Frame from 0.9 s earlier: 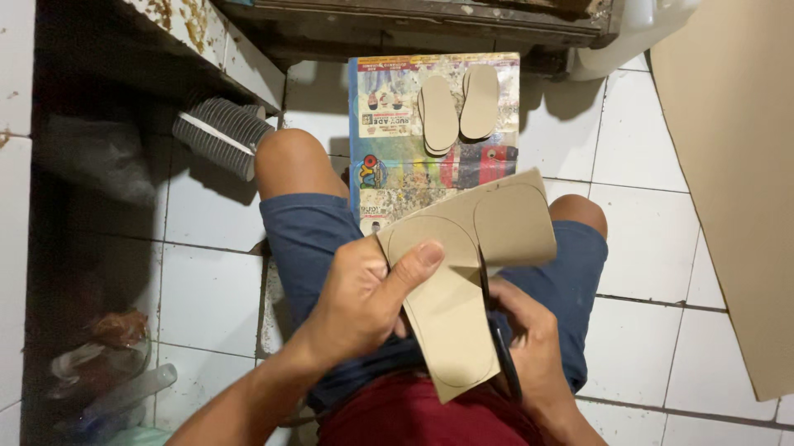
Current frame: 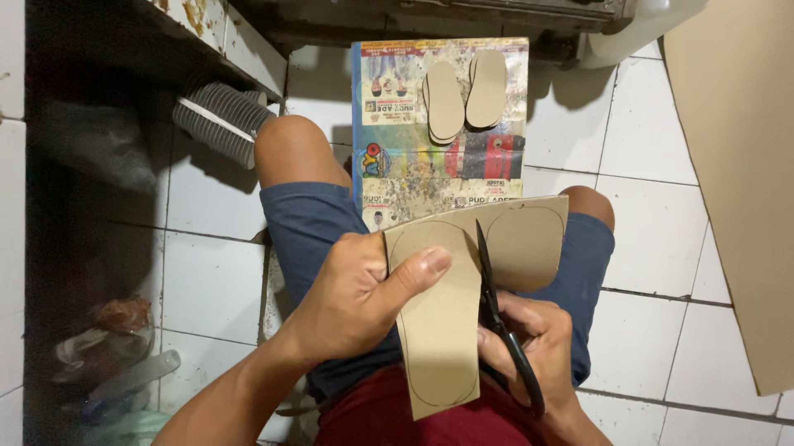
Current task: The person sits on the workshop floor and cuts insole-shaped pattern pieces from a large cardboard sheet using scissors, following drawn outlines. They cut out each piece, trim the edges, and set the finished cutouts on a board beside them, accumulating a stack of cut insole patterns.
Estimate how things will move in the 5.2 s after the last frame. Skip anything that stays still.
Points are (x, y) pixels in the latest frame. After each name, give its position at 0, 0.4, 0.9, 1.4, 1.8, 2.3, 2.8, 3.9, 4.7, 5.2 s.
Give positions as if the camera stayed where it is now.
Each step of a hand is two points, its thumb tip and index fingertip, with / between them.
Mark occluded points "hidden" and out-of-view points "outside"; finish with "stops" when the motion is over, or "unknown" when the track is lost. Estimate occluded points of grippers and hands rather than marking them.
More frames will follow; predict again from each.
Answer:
black scissors: (499, 316) (498, 318) (501, 315) (523, 293) (512, 302) (515, 310) (518, 315) (506, 319) (493, 324) (495, 330)
cardboard insole piece: (437, 307) (433, 321) (426, 333) (437, 260) (410, 275) (404, 278) (406, 280) (409, 232) (416, 242) (441, 271)
left hand: (437, 262)/(448, 274) (442, 269)/(455, 284) (461, 280)/(461, 298) (475, 239)/(475, 252) (461, 256)/(483, 277) (460, 269)/(471, 268) (456, 281)/(470, 285) (414, 237)/(413, 258) (422, 244)/(415, 267) (447, 271)/(454, 282)
right hand: (471, 329)/(470, 307) (470, 337)/(468, 318) (477, 333)/(477, 312) (495, 325)/(493, 298) (486, 332)/(485, 300) (503, 346)/(485, 311) (516, 353)/(482, 298) (506, 357)/(473, 297) (473, 374)/(475, 337) (464, 341)/(471, 331)

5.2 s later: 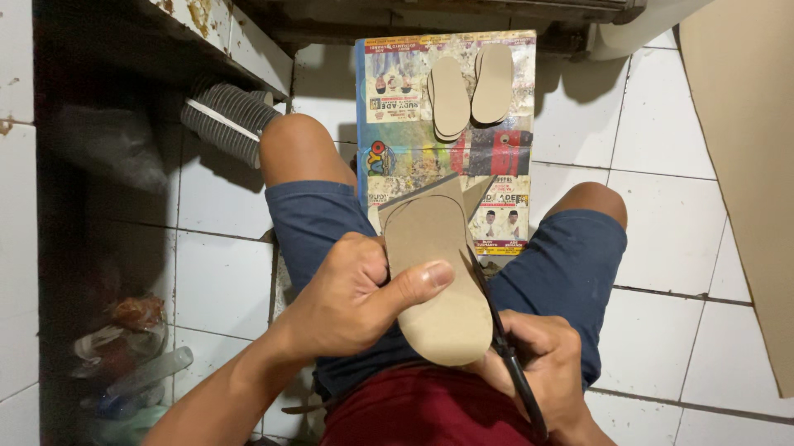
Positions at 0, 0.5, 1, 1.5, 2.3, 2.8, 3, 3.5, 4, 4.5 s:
black scissors: (498, 332) (517, 347) (516, 315) (515, 316) (512, 324) (507, 323) (508, 328) (516, 306) (511, 318) (510, 322)
cardboard insole piece: (437, 275) (461, 296) (482, 316) (481, 330) (467, 346) (437, 348) (433, 348) (418, 277) (407, 296) (396, 286)
left hand: (442, 276)/(451, 286) (466, 286)/(468, 313) (466, 269)/(475, 268) (470, 281)/(482, 281) (477, 289)/(481, 305) (467, 294)/(477, 303) (465, 300)/(487, 306) (499, 299)/(482, 254) (463, 276)/(489, 288) (455, 282)/(462, 298)
right hand: (465, 343)/(473, 333) (478, 344)/(485, 331) (481, 339)/(480, 313) (479, 348)/(472, 313) (489, 340)/(477, 313) (480, 345)/(490, 343) (488, 352)/(480, 323) (490, 335)/(488, 314) (501, 346)/(474, 302) (504, 361)/(471, 307)

